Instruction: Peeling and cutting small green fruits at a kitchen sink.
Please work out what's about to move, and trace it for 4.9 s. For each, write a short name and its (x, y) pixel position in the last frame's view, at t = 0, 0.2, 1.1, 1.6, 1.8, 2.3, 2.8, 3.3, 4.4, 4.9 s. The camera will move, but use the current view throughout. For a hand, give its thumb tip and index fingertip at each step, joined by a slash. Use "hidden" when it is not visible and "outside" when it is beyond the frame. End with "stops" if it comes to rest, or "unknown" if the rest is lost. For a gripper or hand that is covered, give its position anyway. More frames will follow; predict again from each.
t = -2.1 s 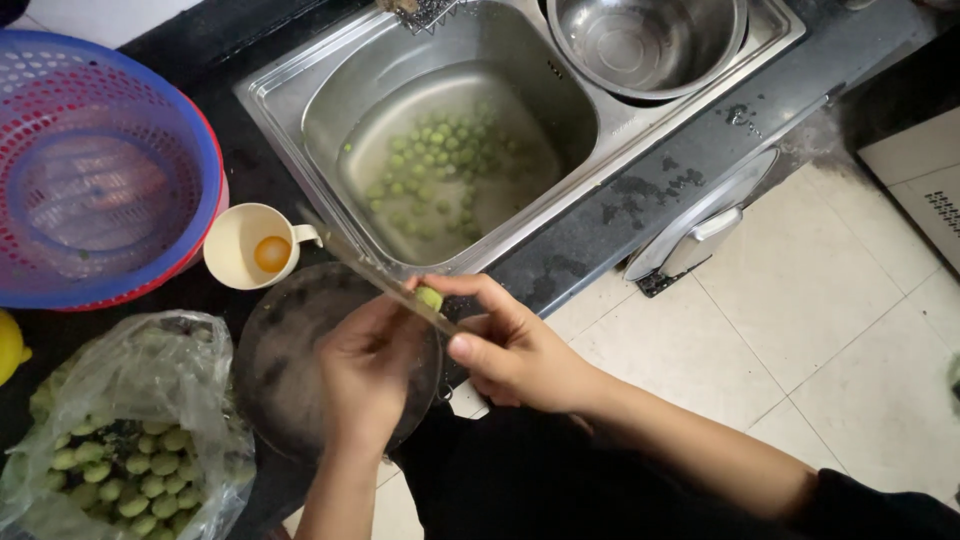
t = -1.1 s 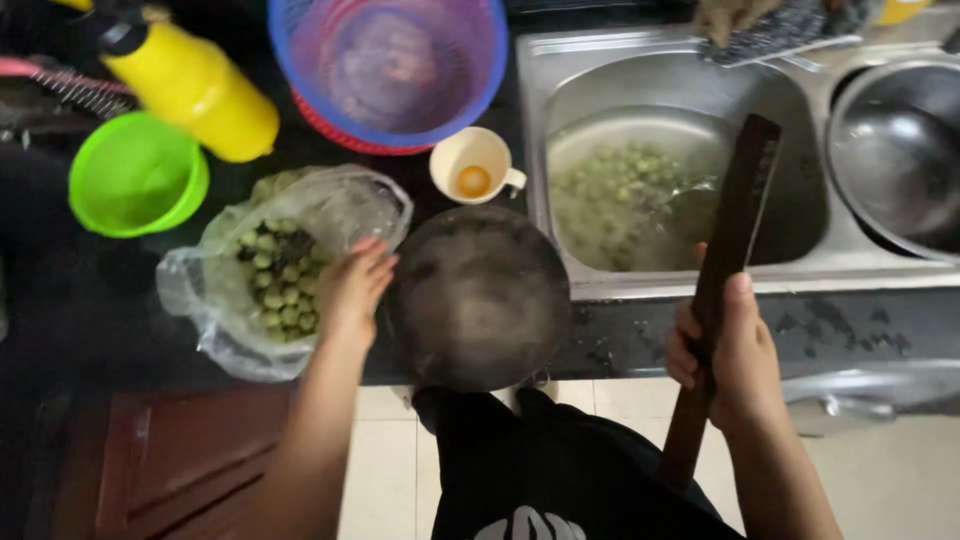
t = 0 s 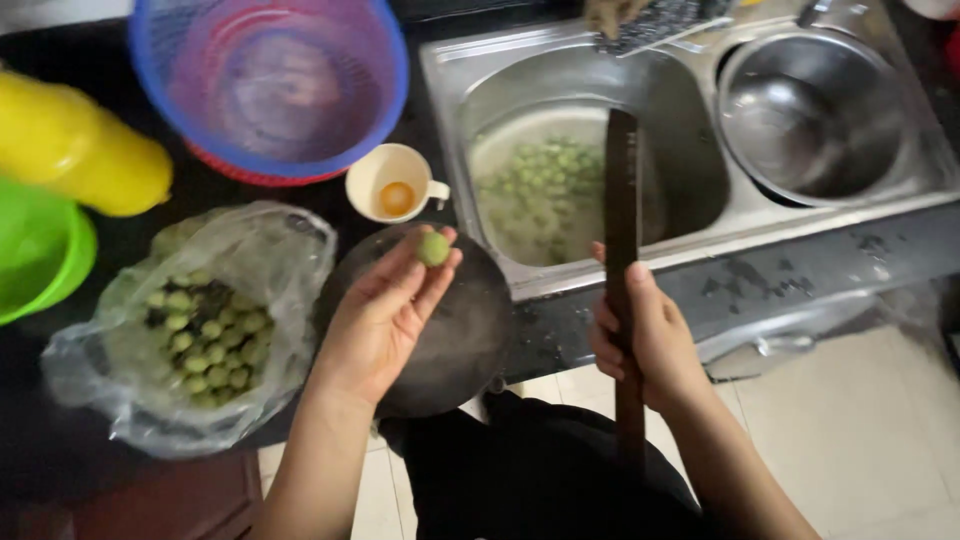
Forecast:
large kitchen knife with wooden handle: (622, 258) (629, 259) (558, 339) (555, 342) (552, 337) (579, 280) (579, 283) (574, 277) (591, 256) (577, 276)
small round green fruit: (434, 247) (501, 249) (543, 245) (529, 247) (544, 241) (581, 261) (582, 263) (586, 268) (570, 249) (576, 266)
left hand: (415, 267)/(425, 230) (489, 266)/(497, 223) (534, 260)/(569, 223) (514, 253)/(547, 218) (525, 259)/(546, 221) (574, 281)/(587, 251) (572, 287)/(590, 248) (560, 292)/(594, 253) (556, 261)/(564, 231) (573, 275)/(581, 254)
right hand: (644, 262)/(595, 247) (652, 270)/(603, 254) (589, 401)/(614, 259) (588, 403)/(615, 259) (582, 398)/(612, 258) (597, 348)/(611, 250) (605, 353)/(608, 256) (597, 347)/(596, 263) (614, 311)/(602, 248) (597, 330)/(592, 253)

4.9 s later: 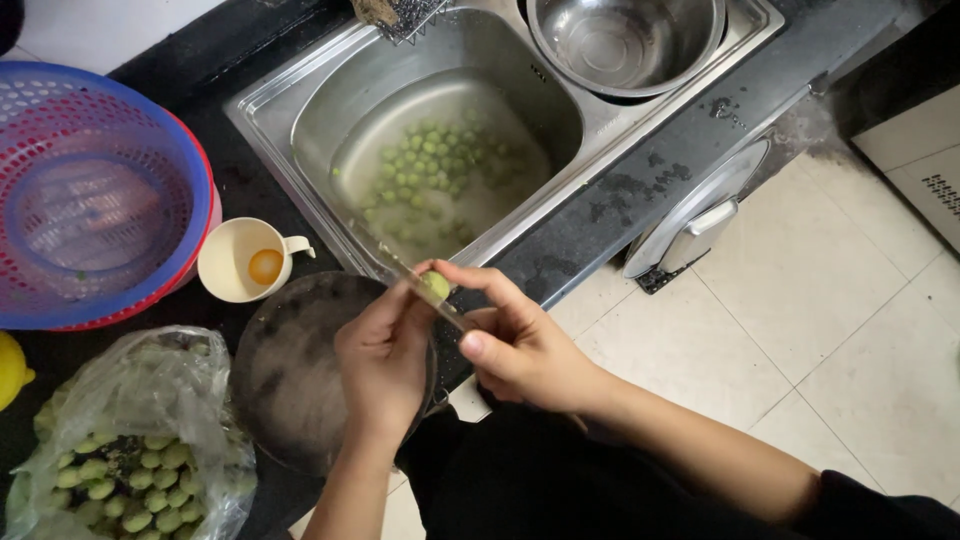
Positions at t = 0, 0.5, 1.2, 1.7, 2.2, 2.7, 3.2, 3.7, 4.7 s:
large kitchen knife with wooden handle: (432, 297) (419, 302) (519, 250) (508, 243) (486, 261) (493, 274) (523, 265) stops
small round green fruit: hidden hidden hidden hidden hidden (288, 370) (391, 336) (395, 345) (432, 303)
left hand: (434, 295)/(433, 271) (432, 312)/(442, 296) (340, 174)/(379, 189) (211, 490)/(203, 471) (255, 470)/(238, 462) (259, 381)/(290, 348) (371, 317)/(427, 303) (376, 316)/(440, 314) (399, 307)/(442, 290)
right hand: (467, 342)/(443, 265) (460, 356)/(445, 278) (538, 263)/(511, 285) (517, 240)/(491, 247) (488, 261)/(475, 269) (502, 264)/(480, 294) (536, 264)/(505, 273) stops

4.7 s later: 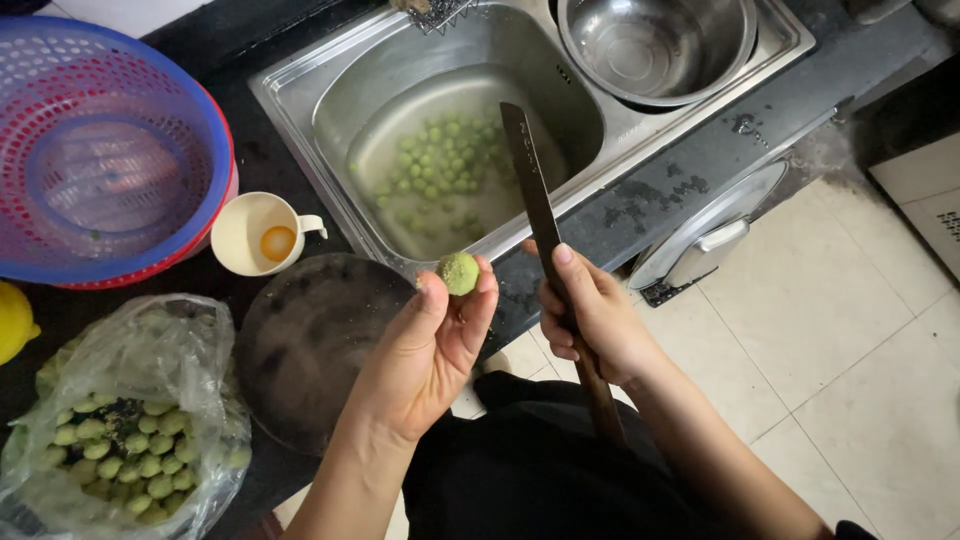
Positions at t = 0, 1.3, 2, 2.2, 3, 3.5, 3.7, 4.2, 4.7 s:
large kitchen knife with wooden handle: (546, 237) (459, 273) (439, 295) (439, 296) (466, 257) (445, 264) (442, 258) (495, 238) (539, 237)
small round green fruit: (458, 273) (457, 268) (452, 289) (452, 292) (452, 259) (453, 269) (454, 269) (416, 217) hidden
left hand: (424, 275)/(468, 261) (446, 283)/(445, 248) (450, 311)/(453, 268) (442, 312)/(445, 271) (443, 277)/(443, 243) (450, 279)/(454, 253) (454, 283)/(464, 264) (418, 213)/(421, 209) (231, 315)/(247, 308)
right hand: (565, 244)/(529, 250) (507, 333)/(478, 255) (481, 350)/(461, 272) (481, 350)/(461, 278) (506, 302)/(475, 244) (490, 317)/(466, 252) (486, 310)/(463, 259) (520, 261)/(491, 234) (551, 229)/(514, 243)

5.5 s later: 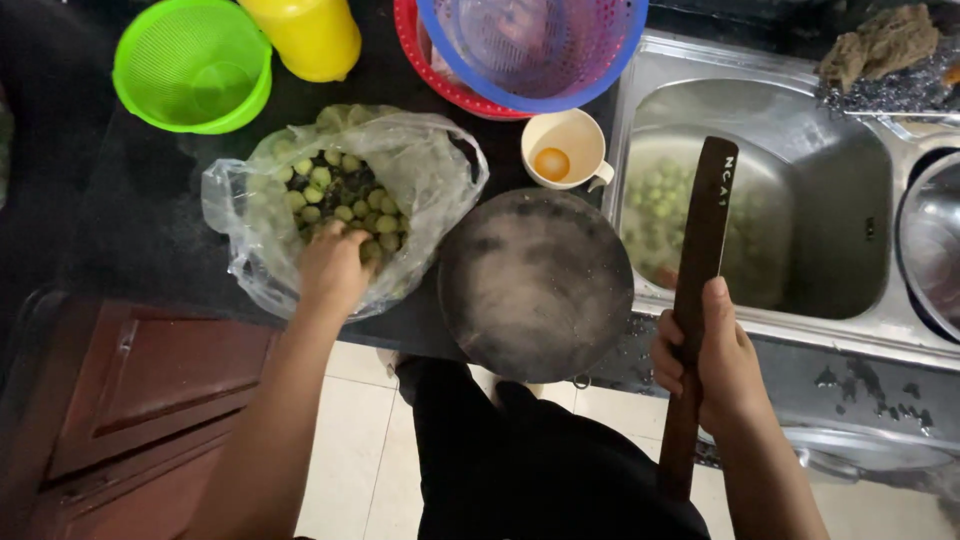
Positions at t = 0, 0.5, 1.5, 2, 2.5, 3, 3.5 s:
large kitchen knife with wooden handle: (698, 278) (732, 299) (744, 297) (742, 299) (682, 275) (671, 279) (674, 277)
small round green fruit: hidden (544, 206) (728, 246) (705, 259) (669, 253) (675, 266) (671, 274)
left hand: (372, 265)/(365, 241) (524, 224)/(541, 179) (714, 241)/(756, 246) (695, 255)/(738, 257) (660, 263)/(665, 226) (657, 276)/(670, 273) (643, 279)/(647, 289)
right hand: (728, 277)/(661, 275) (768, 296)/(701, 281) (767, 316)/(712, 289) (764, 317)/(709, 289) (690, 334)/(713, 261) (673, 347)/(702, 261) (677, 349)/(708, 267)

